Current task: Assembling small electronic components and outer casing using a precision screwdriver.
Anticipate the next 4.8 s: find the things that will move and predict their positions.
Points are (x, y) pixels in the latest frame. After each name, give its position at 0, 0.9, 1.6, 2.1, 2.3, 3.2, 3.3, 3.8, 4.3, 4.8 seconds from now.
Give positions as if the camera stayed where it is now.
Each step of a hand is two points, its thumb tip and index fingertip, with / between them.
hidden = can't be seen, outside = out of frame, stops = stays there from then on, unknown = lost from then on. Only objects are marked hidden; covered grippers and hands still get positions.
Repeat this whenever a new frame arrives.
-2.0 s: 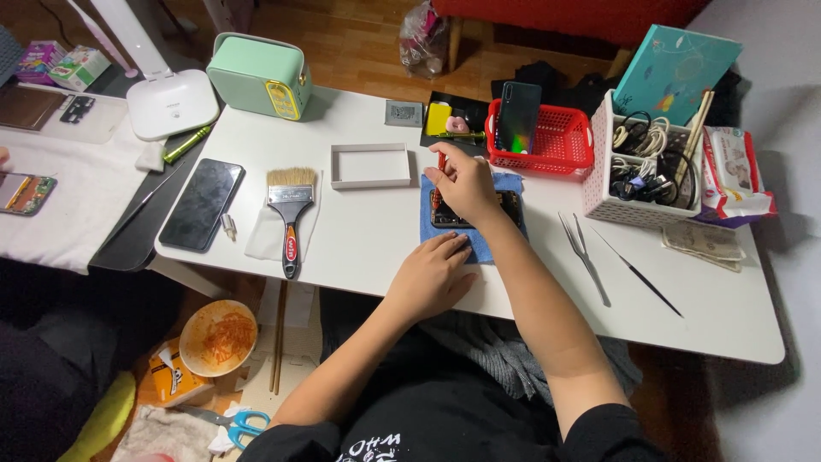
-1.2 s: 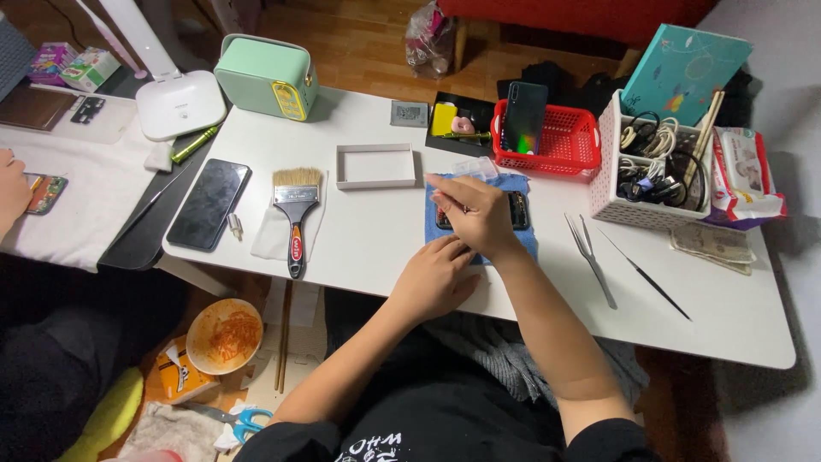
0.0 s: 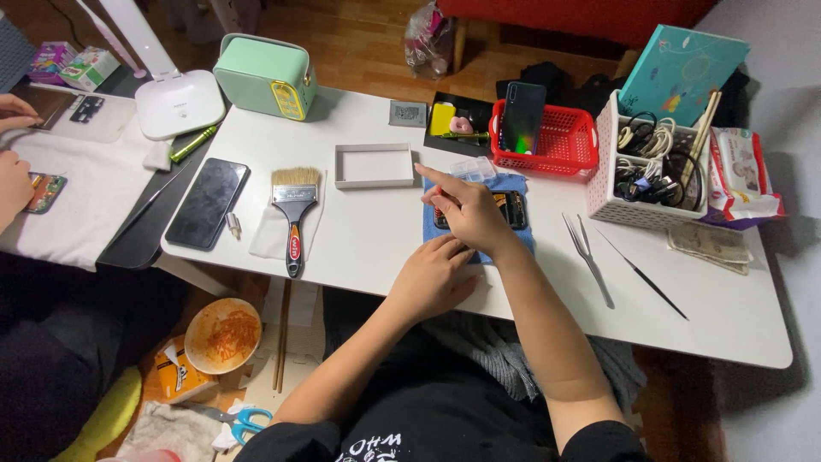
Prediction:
red precision screwdriver: (437, 203) (441, 202) (441, 201) (442, 198) (441, 200) (441, 200) (442, 198) (441, 197) (448, 197) (484, 166)
right hand: (436, 196)/(417, 169) (427, 195)/(422, 174) (430, 198)/(410, 176) (431, 195)/(419, 163) (431, 197)/(418, 171) (429, 195)/(425, 164) (434, 195)/(418, 160) (429, 199)/(420, 163) (435, 186)/(431, 164) (478, 153)/(482, 148)

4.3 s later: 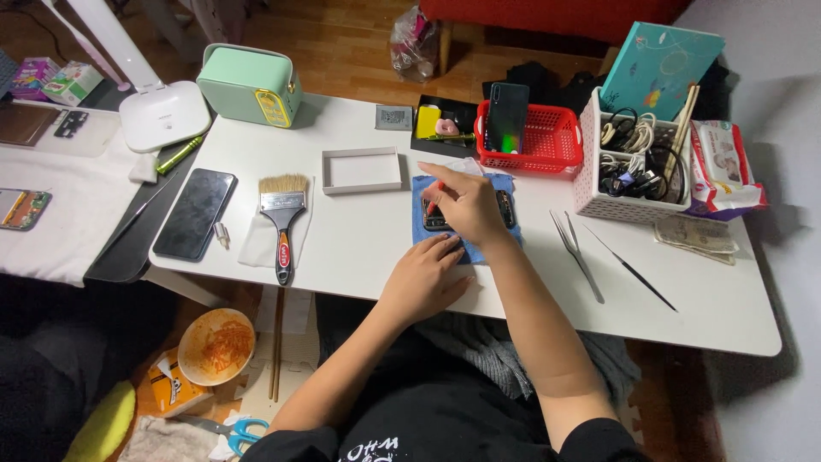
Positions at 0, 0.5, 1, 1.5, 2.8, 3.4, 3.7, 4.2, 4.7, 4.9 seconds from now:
red precision screwdriver: (435, 199) (470, 166) (466, 166) (467, 165) (492, 207) (488, 209) (487, 209) (484, 208) (461, 209) (453, 200)
right hand: (421, 188)/(416, 167) (463, 154)/(466, 149) (458, 154)/(461, 150) (459, 153)/(462, 150) (500, 191)/(509, 190) (492, 193)/(501, 190) (491, 194)/(500, 190) (489, 194)/(497, 189) (451, 204)/(459, 173) (439, 196)/(434, 161)

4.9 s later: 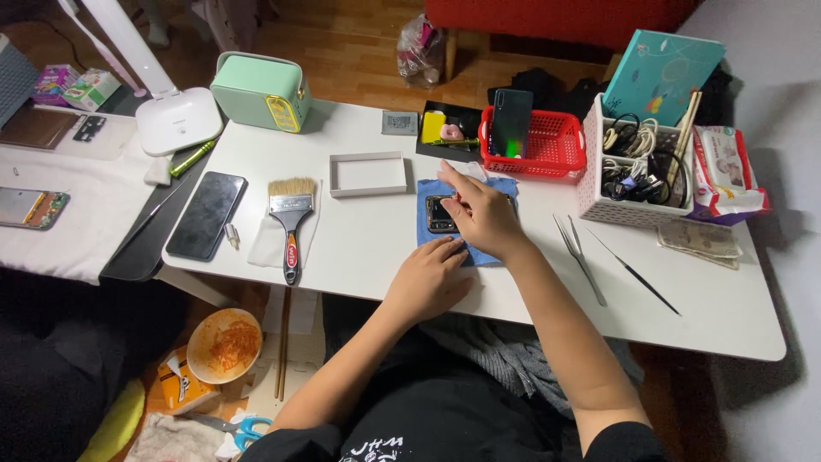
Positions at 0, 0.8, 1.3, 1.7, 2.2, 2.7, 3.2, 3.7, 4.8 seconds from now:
right hand: (443, 199)/(439, 165) (449, 204)/(442, 179) (443, 202)/(451, 182) (457, 196)/(448, 157) (444, 202)/(446, 180) (464, 192)/(446, 164) (450, 195)/(441, 177) (447, 197)/(451, 179) (449, 199)/(443, 183)

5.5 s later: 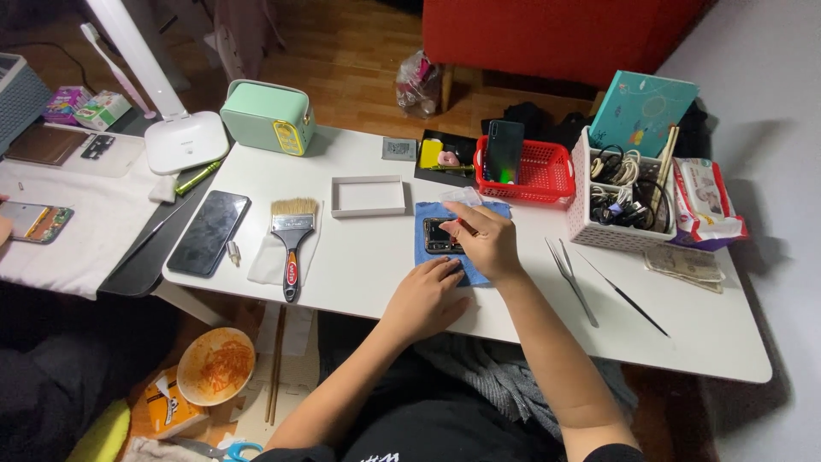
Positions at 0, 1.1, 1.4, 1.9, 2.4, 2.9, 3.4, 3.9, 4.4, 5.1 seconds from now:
red precision screwdriver: (457, 226) (454, 226) (450, 227) (455, 222) (453, 226) (490, 198) (478, 200) (478, 200) (482, 202) (485, 202)
right hand: (445, 223)/(445, 205) (441, 221)/(446, 208) (445, 222)/(435, 206) (443, 221)/(448, 211) (440, 228)/(440, 207) (482, 190)/(501, 195) (471, 192)/(488, 195) (470, 192)/(487, 195) (477, 193)/(493, 198) (484, 187)/(501, 186)

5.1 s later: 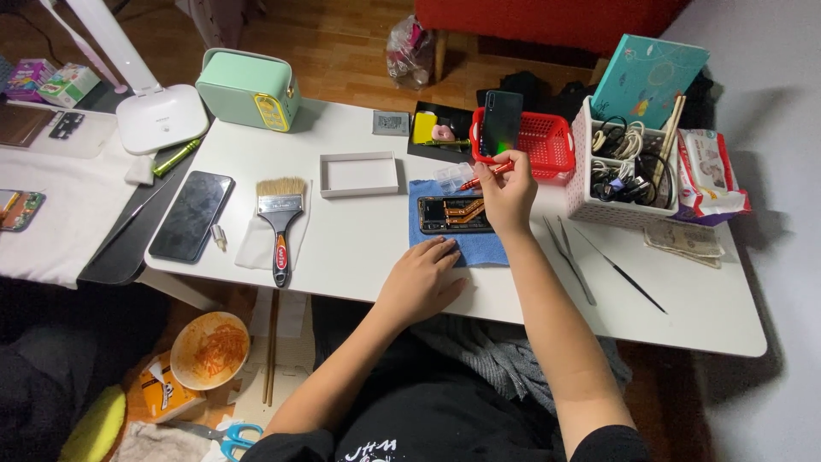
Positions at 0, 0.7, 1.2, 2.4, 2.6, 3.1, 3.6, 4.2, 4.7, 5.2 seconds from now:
red precision screwdriver: (482, 177) (475, 182) (473, 182) (454, 180) (453, 178) (464, 174) (463, 175) (445, 180) stops
right hand: (481, 162)/(498, 160) (480, 163)/(491, 163) (481, 163)/(492, 166) (454, 167)/(458, 129) (451, 164)/(450, 129) (464, 160)/(477, 135) (458, 161)/(470, 139) (443, 164)/(434, 138) (441, 162)/(438, 136) (432, 167)/(438, 145)

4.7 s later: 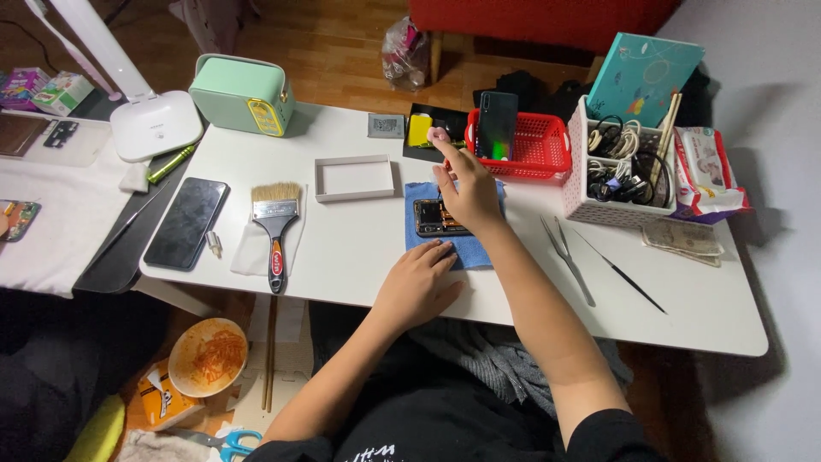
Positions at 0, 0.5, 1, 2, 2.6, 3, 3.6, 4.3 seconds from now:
right hand: (435, 165)/(432, 139) (427, 170)/(432, 148) (438, 177)/(437, 143) (442, 181)/(438, 149) (428, 174)/(429, 137) (424, 180)/(422, 150) (427, 175)/(429, 144) (430, 176)/(431, 146)

